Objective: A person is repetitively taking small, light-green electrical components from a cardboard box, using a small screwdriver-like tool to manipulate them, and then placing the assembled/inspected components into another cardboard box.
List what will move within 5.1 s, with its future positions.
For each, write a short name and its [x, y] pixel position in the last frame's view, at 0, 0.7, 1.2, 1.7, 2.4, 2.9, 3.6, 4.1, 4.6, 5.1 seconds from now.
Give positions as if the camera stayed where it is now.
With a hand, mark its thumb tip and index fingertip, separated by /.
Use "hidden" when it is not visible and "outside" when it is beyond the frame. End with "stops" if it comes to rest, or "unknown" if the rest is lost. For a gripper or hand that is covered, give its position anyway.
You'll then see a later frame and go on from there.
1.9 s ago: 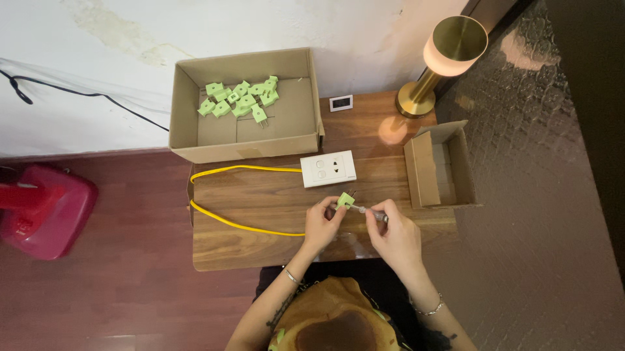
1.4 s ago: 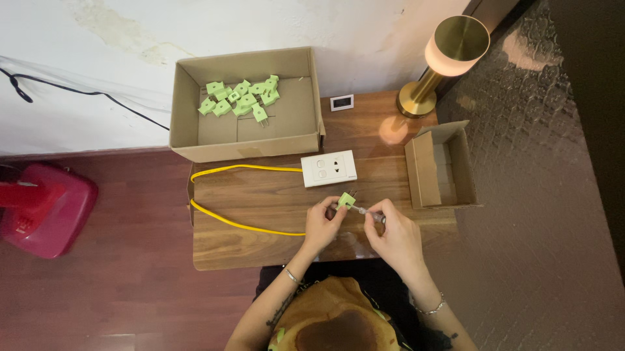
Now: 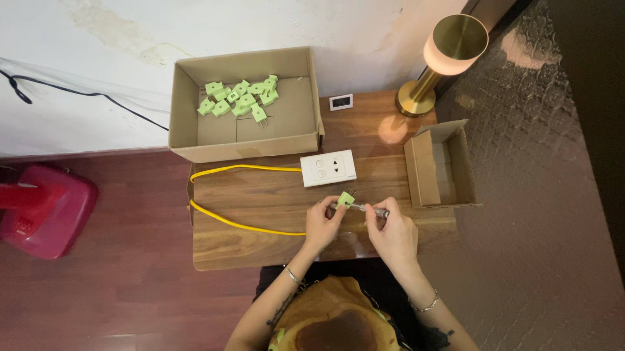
light-green plug with yellow cord: [345, 200] [345, 200] [346, 200] [345, 201] [344, 189] [341, 161] [338, 164] stops
clear-handled tester screwdriver: [368, 209] [382, 199] [377, 186] stops
left hand: [343, 208]/[343, 201] [343, 209]/[342, 200] [343, 209]/[342, 201] [343, 210]/[342, 201] [344, 205]/[342, 197] [328, 183]/[313, 167] [331, 178]/[322, 160] stops
right hand: [367, 208]/[376, 212] [384, 205]/[389, 201] [376, 197]/[382, 196] [373, 200]/[379, 192] [350, 193]/[340, 184] [335, 168]/[335, 157] stops

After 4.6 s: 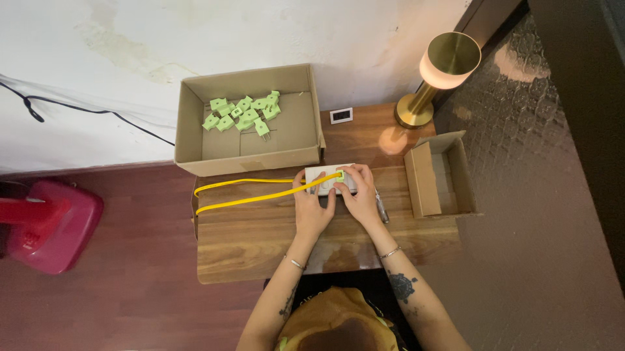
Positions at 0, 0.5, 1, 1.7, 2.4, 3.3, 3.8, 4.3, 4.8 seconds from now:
left hand: [333, 189]/[324, 172] [332, 189]/[323, 172] [332, 189]/[322, 174] [332, 189]/[322, 173] [322, 183]/[310, 168] [322, 184]/[312, 170] [322, 185]/[313, 171] [320, 185]/[319, 169] [337, 192]/[326, 168]

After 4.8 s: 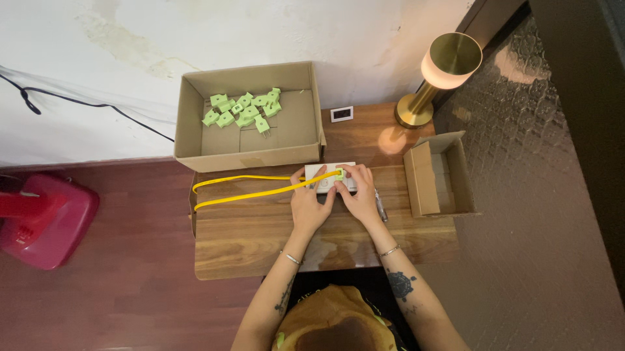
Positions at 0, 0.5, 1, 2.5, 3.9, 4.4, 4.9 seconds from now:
right hand: [335, 181]/[338, 166] [336, 181]/[338, 166] [326, 199]/[326, 193] [237, 348]/[246, 341] [242, 344]/[250, 336] [244, 346]/[241, 343] [241, 343]/[235, 341]

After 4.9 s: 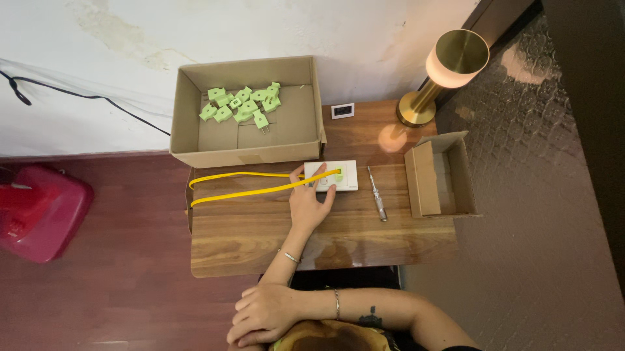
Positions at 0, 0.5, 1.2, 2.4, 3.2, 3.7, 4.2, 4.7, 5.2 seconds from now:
right hand: [238, 345]/[231, 342] [239, 343]/[243, 332] [237, 344]/[236, 337] [229, 341]/[247, 330] [231, 340]/[250, 328] [231, 336]/[249, 325] [232, 338]/[250, 329] [231, 340]/[244, 329] outside

